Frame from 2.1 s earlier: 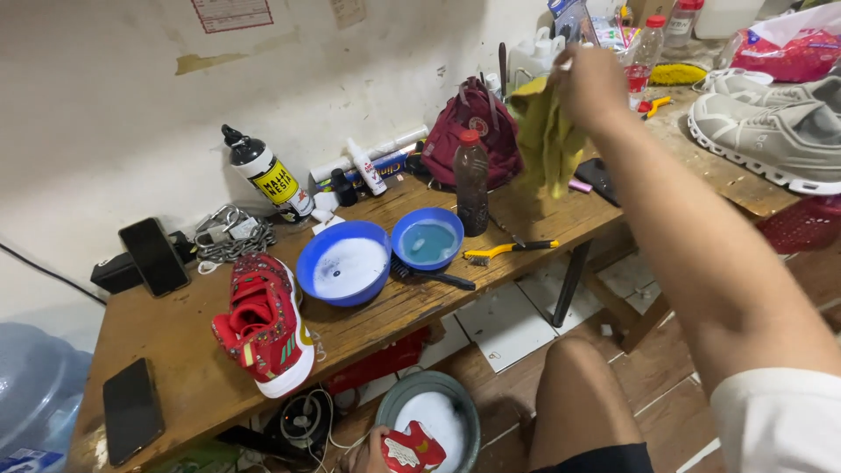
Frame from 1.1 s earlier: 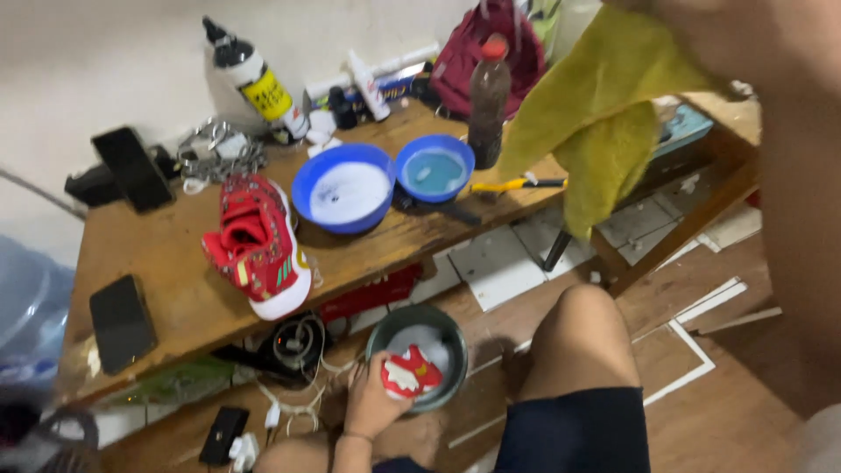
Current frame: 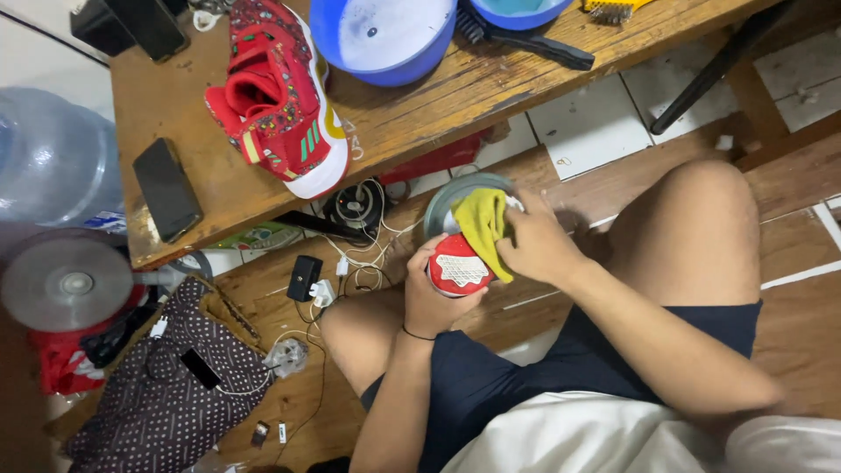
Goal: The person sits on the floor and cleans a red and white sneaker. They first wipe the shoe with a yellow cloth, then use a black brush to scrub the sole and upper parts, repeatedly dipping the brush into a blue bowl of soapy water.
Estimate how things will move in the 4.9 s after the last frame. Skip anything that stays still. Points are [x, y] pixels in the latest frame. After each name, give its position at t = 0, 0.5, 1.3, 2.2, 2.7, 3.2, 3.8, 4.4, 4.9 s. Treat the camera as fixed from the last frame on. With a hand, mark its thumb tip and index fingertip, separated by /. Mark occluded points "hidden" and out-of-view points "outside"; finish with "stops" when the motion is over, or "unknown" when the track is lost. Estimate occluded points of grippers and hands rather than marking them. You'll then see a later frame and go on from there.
yellow cloth: [484, 226] [489, 209] [484, 226] [559, 178] [555, 186] [512, 175] [488, 197] [505, 187] [537, 173]
red and white sneaker: [463, 260] [489, 238] [485, 245] [475, 232] [490, 230] [477, 232] [468, 217] [476, 238] [494, 237]
left hand: [488, 289]/[436, 253] [496, 282]/[461, 243] [496, 286]/[451, 269] [470, 305]/[418, 246] [478, 291]/[438, 233] [477, 278]/[443, 246] [462, 268]/[429, 238] [473, 276]/[445, 242] [476, 288]/[448, 247]
right hand: [500, 245]/[506, 225] [483, 243]/[468, 233] [478, 240]/[461, 227] [552, 169]/[566, 143] [541, 188]/[563, 157] [519, 205]/[498, 184] [497, 220]/[480, 199] [499, 203]/[496, 166] [532, 163]/[531, 155]

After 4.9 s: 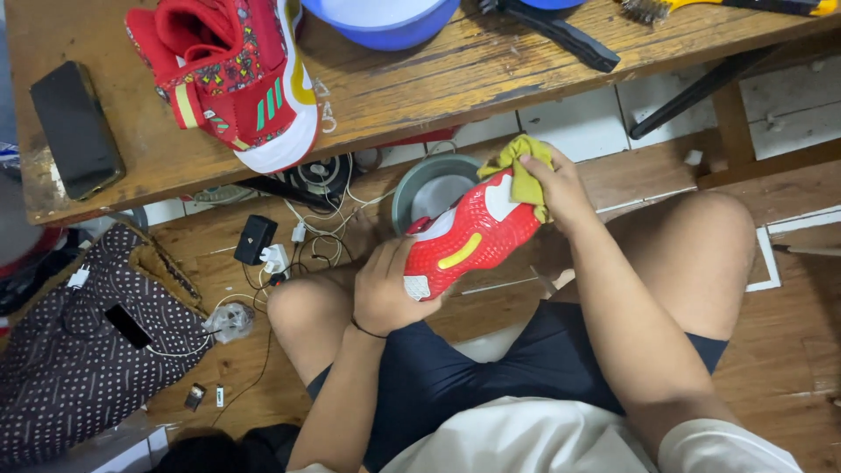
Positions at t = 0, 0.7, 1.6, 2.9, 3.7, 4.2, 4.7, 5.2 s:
yellow cloth: [523, 168] [471, 183] [489, 175] [471, 268] outside outside stops
red and white sneaker: [470, 234] [456, 221] [463, 232] [423, 208] [459, 235] [528, 272] [508, 272] [443, 264]
left hand: [444, 284]/[421, 239] [443, 269]/[413, 230] [455, 271]/[428, 228] [414, 270]/[371, 230] [439, 295]/[394, 250] [508, 352]/[449, 308] [481, 373]/[438, 236] [424, 292]/[437, 253]
right hand: [519, 157]/[519, 147] [456, 224]/[434, 209] [490, 176]/[493, 152] [500, 261]/[467, 255] outside [521, 327]/[520, 270] [518, 343]/[550, 238] outside

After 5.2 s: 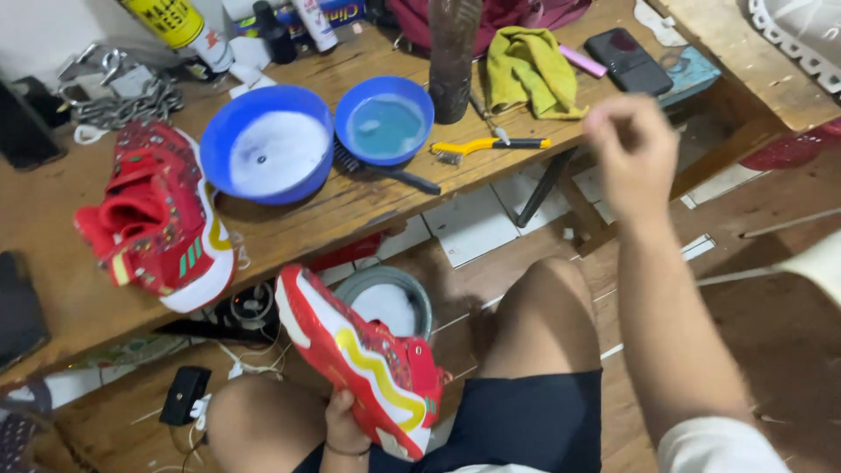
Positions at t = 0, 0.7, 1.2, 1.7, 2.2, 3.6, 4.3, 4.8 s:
red and white sneaker: [361, 361] [386, 348] [383, 344] [370, 344] [354, 352] [327, 390] [337, 397] [341, 384]
pink lighter: [582, 60] [567, 47] [581, 62] hidden hidden hidden [585, 91] [585, 91]
left hand: [347, 391]/[357, 353] [407, 379]/[386, 329] [407, 372]/[383, 326] [403, 382]/[353, 338] [390, 386]/[340, 348] [384, 417]/[302, 396] [396, 429]/[308, 402] [392, 416]/[300, 397]
right hand: [591, 115]/[592, 119] [571, 65]/[574, 65] [581, 80]/[580, 72] [540, 169]/[553, 173] [414, 439]/[411, 357] [386, 450]/[377, 451] [394, 466]/[390, 463] [396, 449]/[393, 446]

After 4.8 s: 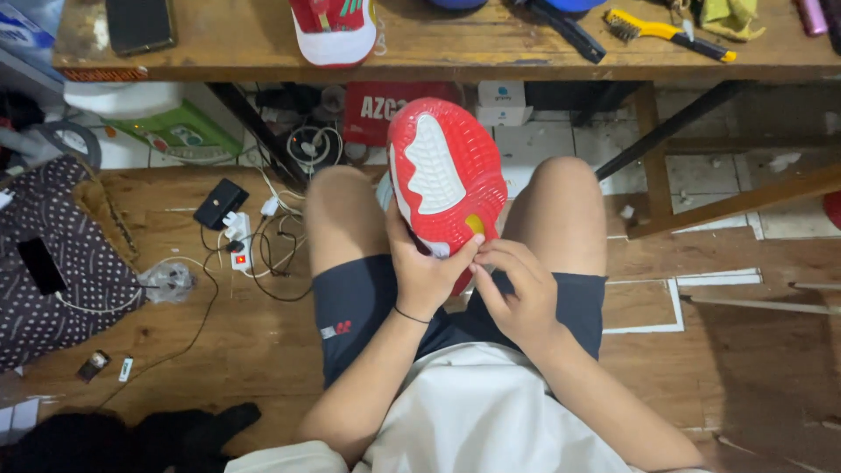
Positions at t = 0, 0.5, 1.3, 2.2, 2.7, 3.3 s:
red and white sneaker: [447, 187] [460, 181] [495, 187] [447, 176] [460, 209] [417, 214]
left hand: [477, 238]/[401, 184] [477, 246]/[408, 180] [504, 270]/[479, 125] [448, 235]/[447, 128] [456, 257]/[465, 156] [427, 257]/[430, 159]
right hand: [474, 263]/[474, 258] [474, 276]/[489, 274] [517, 236]/[529, 192] [531, 229]/[513, 218] [579, 43]/[596, 27] [606, 56]/[594, 19]

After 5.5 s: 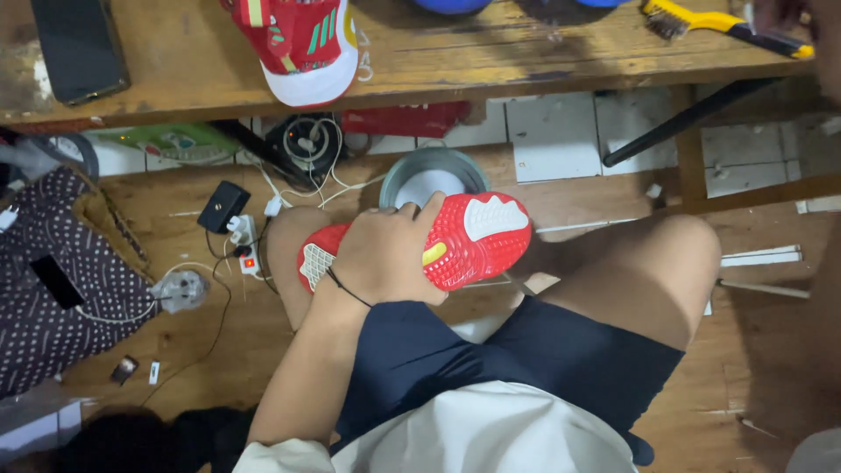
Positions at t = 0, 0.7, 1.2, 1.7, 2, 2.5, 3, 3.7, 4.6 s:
red and white sneaker: [420, 246] [395, 258] [393, 255] [390, 254] [393, 250] [393, 246] [391, 252] [391, 255] [395, 261]
black brush: hidden [483, 208] [494, 206] [482, 214] [471, 225] [480, 223] [483, 219] [470, 215] [473, 225]
left hand: [446, 296]/[442, 198] [424, 300]/[419, 213] [423, 293]/[415, 207] [423, 285]/[413, 207] [427, 283]/[414, 203] [424, 278]/[413, 202] [424, 285]/[412, 208] [425, 286]/[417, 212] [427, 295]/[420, 228]
right hand: outside/[747, 20] [477, 220]/[508, 209] [486, 208]/[514, 205] [468, 217]/[498, 219] [457, 229]/[484, 225] [470, 231]/[489, 227] [464, 226]/[483, 225] [456, 221]/[473, 219] [457, 237]/[476, 227]

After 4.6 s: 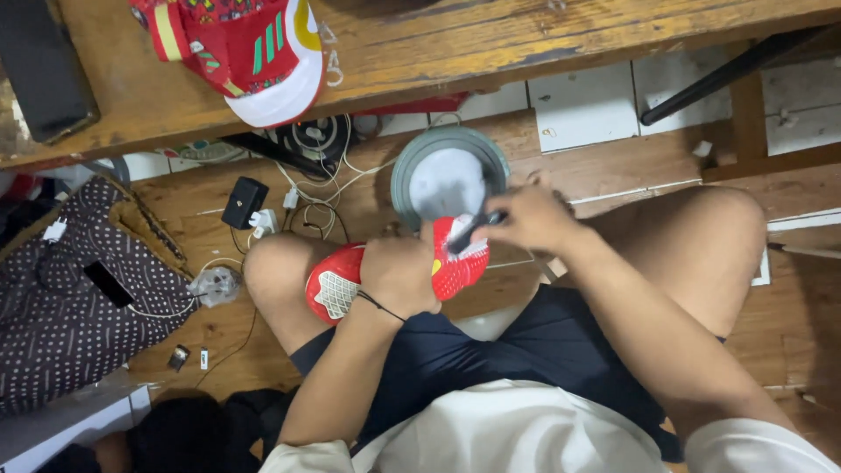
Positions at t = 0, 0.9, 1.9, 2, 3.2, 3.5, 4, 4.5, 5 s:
red and white sneaker: [399, 268] [387, 254] [386, 252] [387, 250] [378, 235] [382, 239] [382, 241] [380, 274] [375, 288]
black brush: [477, 230] [468, 223] [500, 207] [479, 250] [503, 202] [504, 199] [489, 199] [477, 235] [488, 260]
left hand: [435, 302]/[424, 230] [427, 286]/[405, 226] [435, 291]/[405, 224] [433, 291]/[405, 224] [429, 266]/[393, 196] [427, 267]/[399, 200] [427, 289]/[401, 213] [417, 319]/[396, 231] [419, 339]/[394, 256]
right hand: [464, 239]/[486, 224] [463, 220]/[495, 210] [488, 204]/[517, 199] [473, 243]/[496, 225] [485, 194]/[518, 201] [497, 203]/[523, 207] [482, 207]/[519, 193] [468, 250]/[510, 209] [478, 273]/[512, 232]

